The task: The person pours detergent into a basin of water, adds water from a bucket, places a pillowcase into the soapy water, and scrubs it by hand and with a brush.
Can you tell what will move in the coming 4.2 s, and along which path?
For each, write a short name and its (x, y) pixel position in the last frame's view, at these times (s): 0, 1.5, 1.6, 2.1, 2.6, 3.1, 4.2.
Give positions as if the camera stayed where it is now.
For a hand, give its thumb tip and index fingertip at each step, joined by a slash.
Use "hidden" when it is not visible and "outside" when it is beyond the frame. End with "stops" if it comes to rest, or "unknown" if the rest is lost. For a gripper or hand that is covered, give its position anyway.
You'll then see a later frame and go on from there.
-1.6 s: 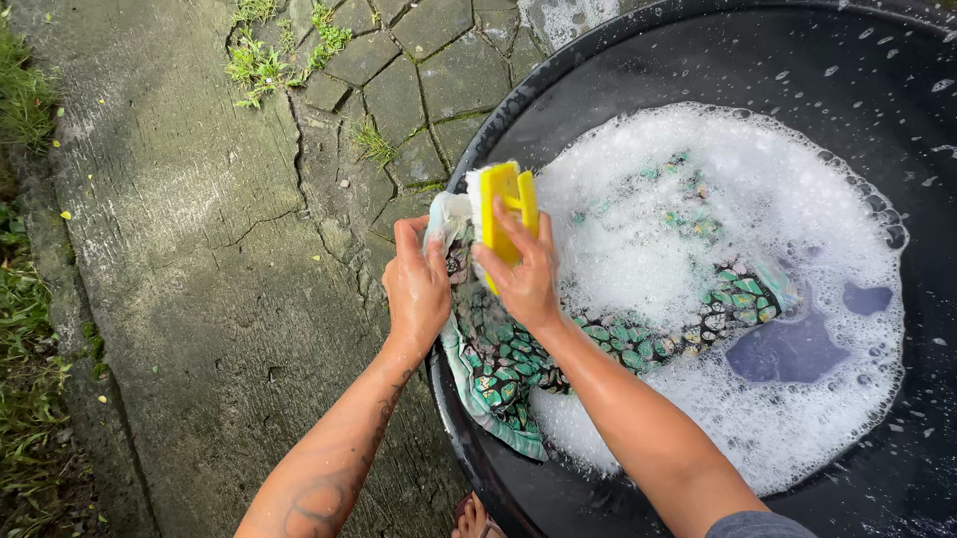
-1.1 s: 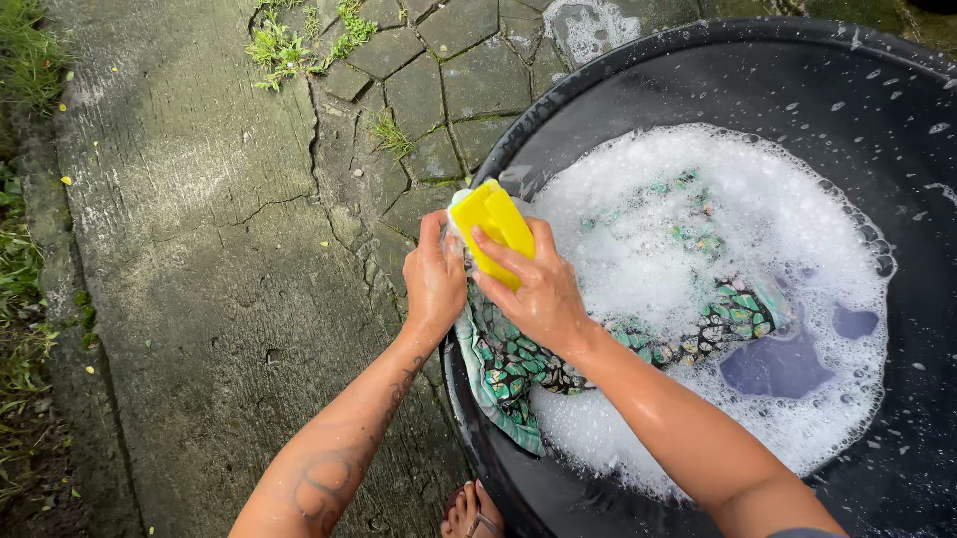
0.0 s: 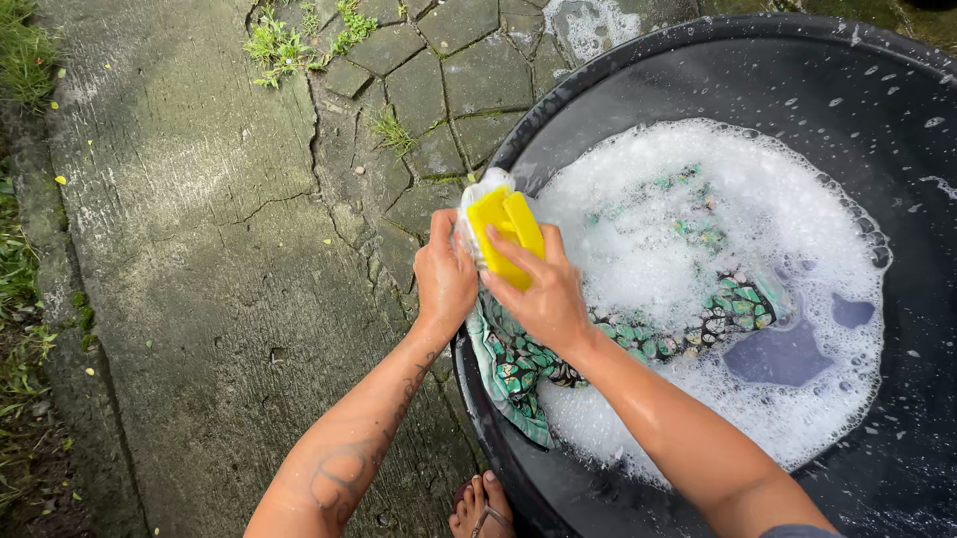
yellow scrub brush: (504, 235) (539, 250) (512, 269) (533, 247) (506, 281) (526, 231) (518, 258)
green and black patterned pillowcase: (550, 351) (554, 344) (560, 345) (548, 345) (574, 346) (552, 348) (561, 337)
right hand: (486, 260)/(491, 211) (523, 248)/(550, 223) (510, 270)/(536, 238) (509, 254)/(537, 219) (491, 283)/(513, 233) (495, 264)/(521, 216) (498, 278)/(523, 235)

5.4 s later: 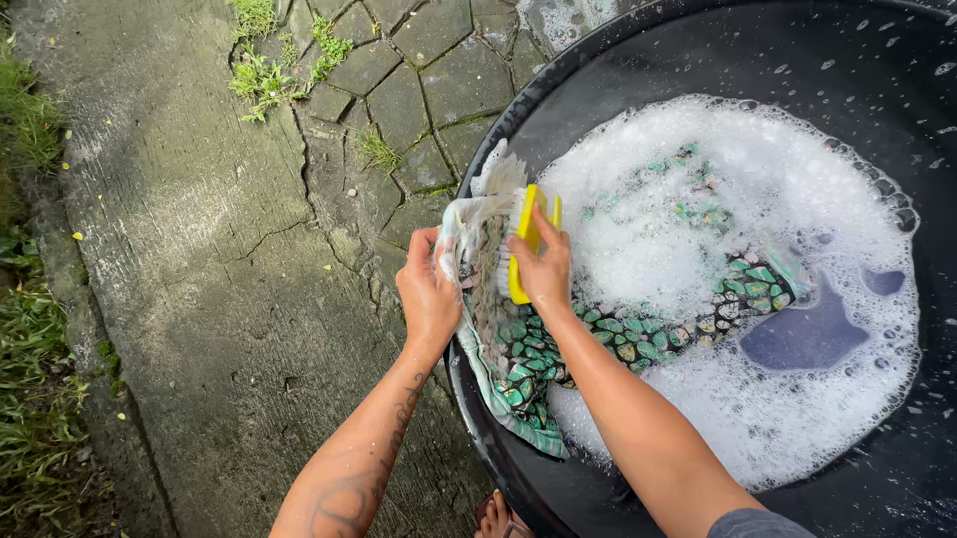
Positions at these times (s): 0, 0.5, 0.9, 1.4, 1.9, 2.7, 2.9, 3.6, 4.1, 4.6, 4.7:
yellow scrub brush: (526, 242) (633, 242) (851, 283) (608, 290) (814, 284) (793, 283) (654, 265) (492, 297) (491, 280) (472, 342) (485, 298)
green and black patterned pillowcase: (553, 336) (594, 360) (547, 349) (636, 371) (651, 377) (577, 399) (543, 394) (519, 385) (518, 378) (540, 371) (520, 392)
left hand: (445, 238)/(443, 235) (469, 269)/(463, 259) (387, 317)/(356, 301) (541, 288)/(534, 256) (597, 318)/(555, 281) (450, 341)/(436, 325) (437, 329)/(414, 315) (423, 322)/(412, 315) (421, 314)/(411, 315) stops
right hand: (504, 247)/(529, 206) (647, 242)/(649, 207) (885, 279)/(848, 246) (630, 292)/(634, 242) (815, 293)/(849, 253) (807, 275)/(802, 248) (653, 269)/(696, 221) (469, 312)/(484, 266) (470, 290)/(486, 250) (470, 343)/(478, 294) (476, 303)/(491, 260)

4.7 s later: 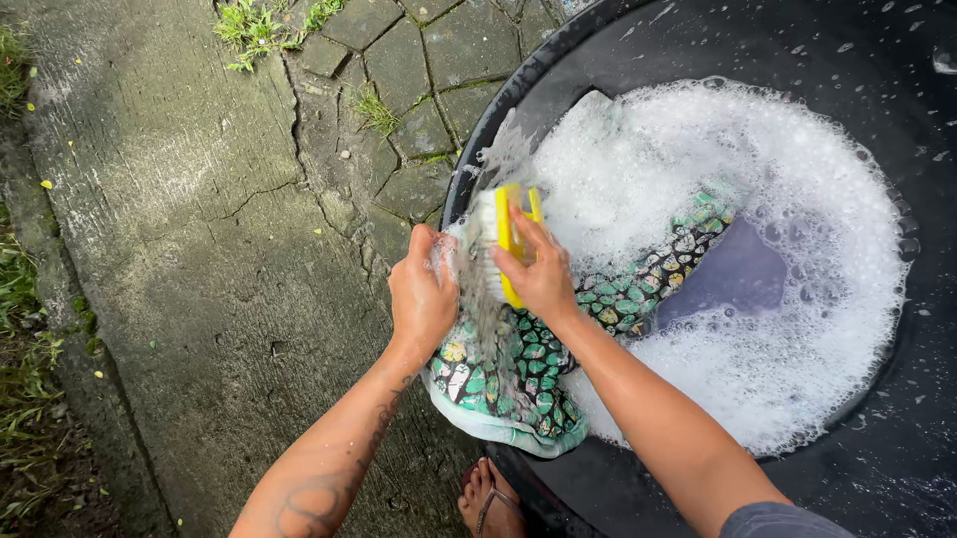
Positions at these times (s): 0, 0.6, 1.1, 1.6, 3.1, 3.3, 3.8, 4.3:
yellow scrub brush: (510, 244) (491, 284) (510, 243) (524, 232) (500, 267) (517, 243) (507, 249) (490, 286)
green and black patterned pillowcase: (538, 336) (573, 318) (540, 335) (539, 332) (559, 332) (540, 337) (536, 336) (568, 323)
right hand: (500, 247)/(520, 206) (494, 282)/(509, 233) (495, 261)/(509, 213) (503, 243)/(524, 202) (488, 278)/(510, 227) (502, 244)/(523, 204) (490, 260)/(510, 216) (486, 285)/(499, 233)

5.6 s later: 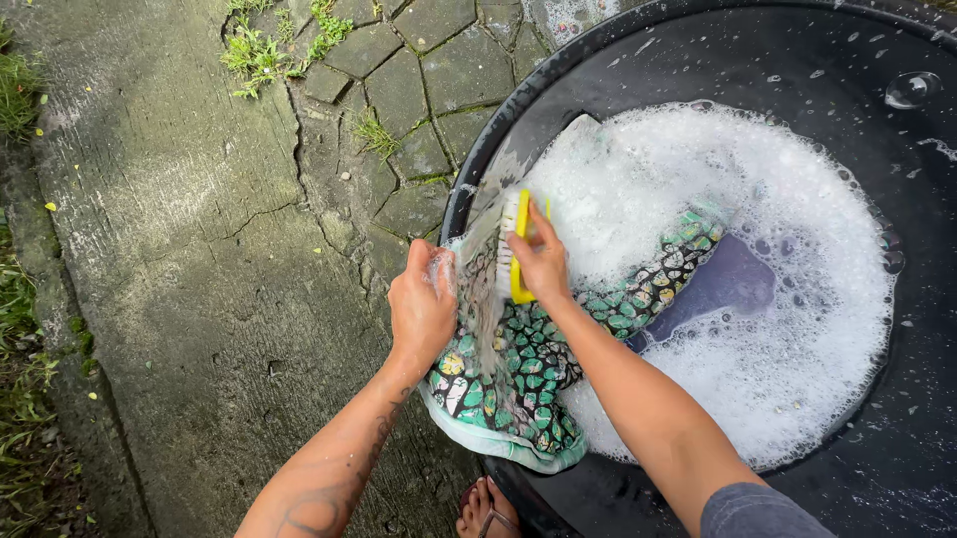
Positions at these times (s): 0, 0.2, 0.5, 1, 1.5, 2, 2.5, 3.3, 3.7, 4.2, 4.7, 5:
yellow scrub brush: (522, 245) (481, 311) (495, 290) (661, 225) (696, 258) (522, 275) (530, 228) (522, 239) (516, 256) (496, 301) (535, 244) (516, 266)
green and black patterned pillowcase: (535, 341) (563, 331) (559, 339) (529, 335) (514, 375) (523, 393) (517, 385) (514, 390) (512, 389) (513, 399) (516, 389) (516, 389)
left hand: (446, 259)/(435, 260) (442, 258)/(434, 256) (444, 258)/(433, 259) (448, 262)/(431, 260) (398, 320)/(385, 267) (446, 267)/(434, 271) (443, 270)/(429, 275) (444, 260)/(429, 263) stops
right hand: (496, 250)/(516, 208) (488, 314)/(499, 261) (493, 284)/(511, 240) (646, 230)/(679, 194) (678, 258)/(709, 221) (505, 292)/(525, 250) (507, 241)/(534, 199) (502, 249)/(529, 205) (492, 276)/(516, 230) (489, 306)/(504, 257) (502, 259)/(525, 216) (500, 266)/(523, 223)

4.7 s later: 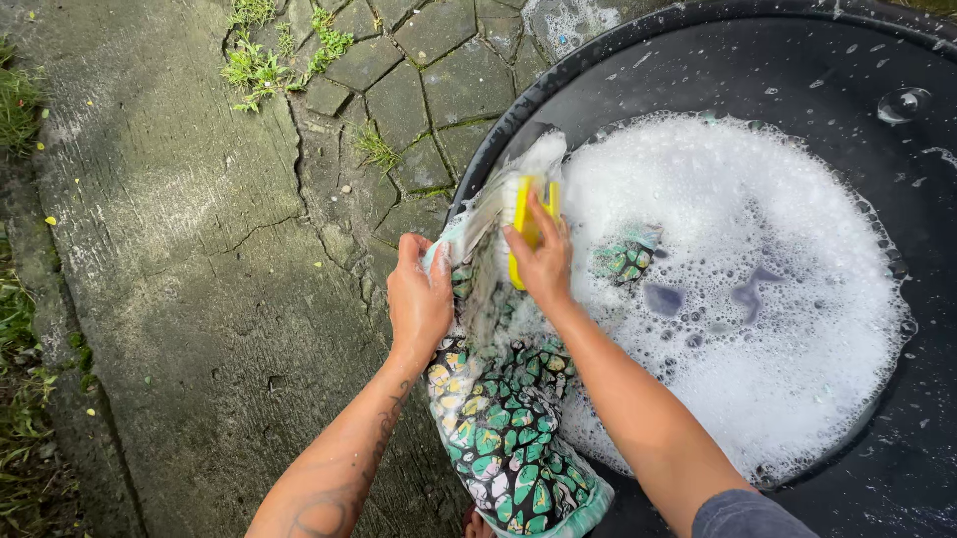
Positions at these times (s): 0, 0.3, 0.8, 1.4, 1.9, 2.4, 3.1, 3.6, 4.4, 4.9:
yellow scrub brush: (528, 229) (508, 251) (531, 222) (502, 245) (787, 273) (524, 276) (497, 190) (471, 249) (459, 304) (490, 223)
green and black patterned pillowcase: (505, 371) (506, 370) (507, 373) (500, 371) (500, 392) (493, 387) (479, 375) (470, 381) (474, 403) (482, 387)
left hand: (442, 244)/(427, 247) (440, 243)/(425, 248) (443, 243)/(427, 245) (436, 245)/(423, 248) (412, 311)/(393, 305) (426, 279)/(409, 237) (416, 257)/(398, 223) (415, 252)/(398, 218) (419, 254)/(403, 215) (424, 255)/(405, 221)
right hand: (495, 244)/(518, 200) (493, 250)/(516, 209) (502, 220)/(531, 184) (484, 270)/(501, 224) (808, 264)/(807, 231) (527, 287)/(537, 242) (471, 197)/(499, 158) (457, 245)/(483, 203) (444, 301)/(462, 253) (464, 233)/(488, 193)

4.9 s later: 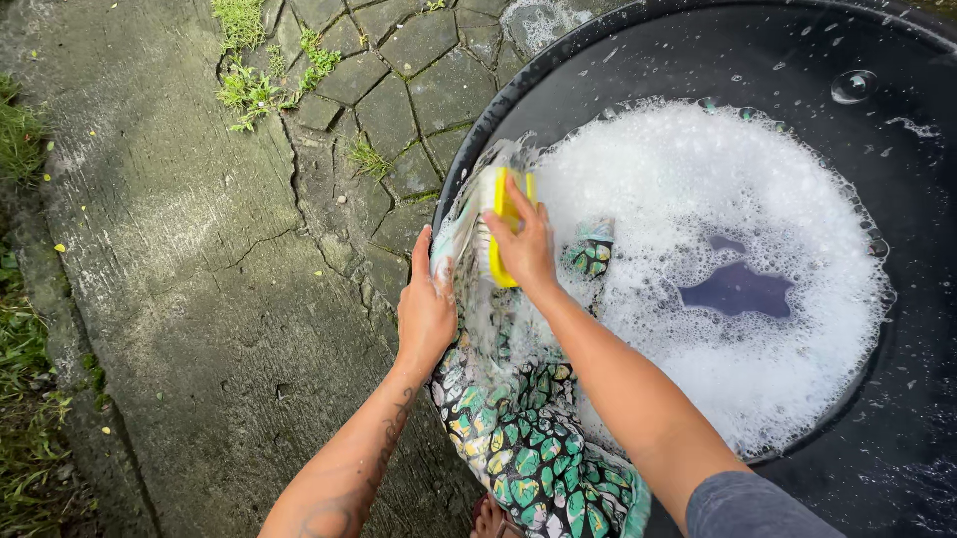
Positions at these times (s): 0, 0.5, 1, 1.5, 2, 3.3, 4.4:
yellow scrub brush: (507, 224) (511, 235) (493, 304) (519, 200) (546, 197) (505, 277) (517, 300)
green and black patterned pillowcase: (516, 389) (518, 379) (513, 402) (517, 384) (521, 378) (540, 371) (541, 378)
left hand: (446, 262)/(423, 229) (445, 261)/(422, 230) (445, 256)/(422, 223) (451, 261)/(425, 226) (450, 265)/(422, 233) (440, 236)/(432, 249) (437, 224)/(433, 240)
right hand: (481, 236)/(502, 195) (490, 248)/(513, 205) (476, 297)/(491, 248) (493, 213)/(515, 174) (561, 175)/(570, 154) (503, 283)/(513, 238) (518, 308)/(523, 260)

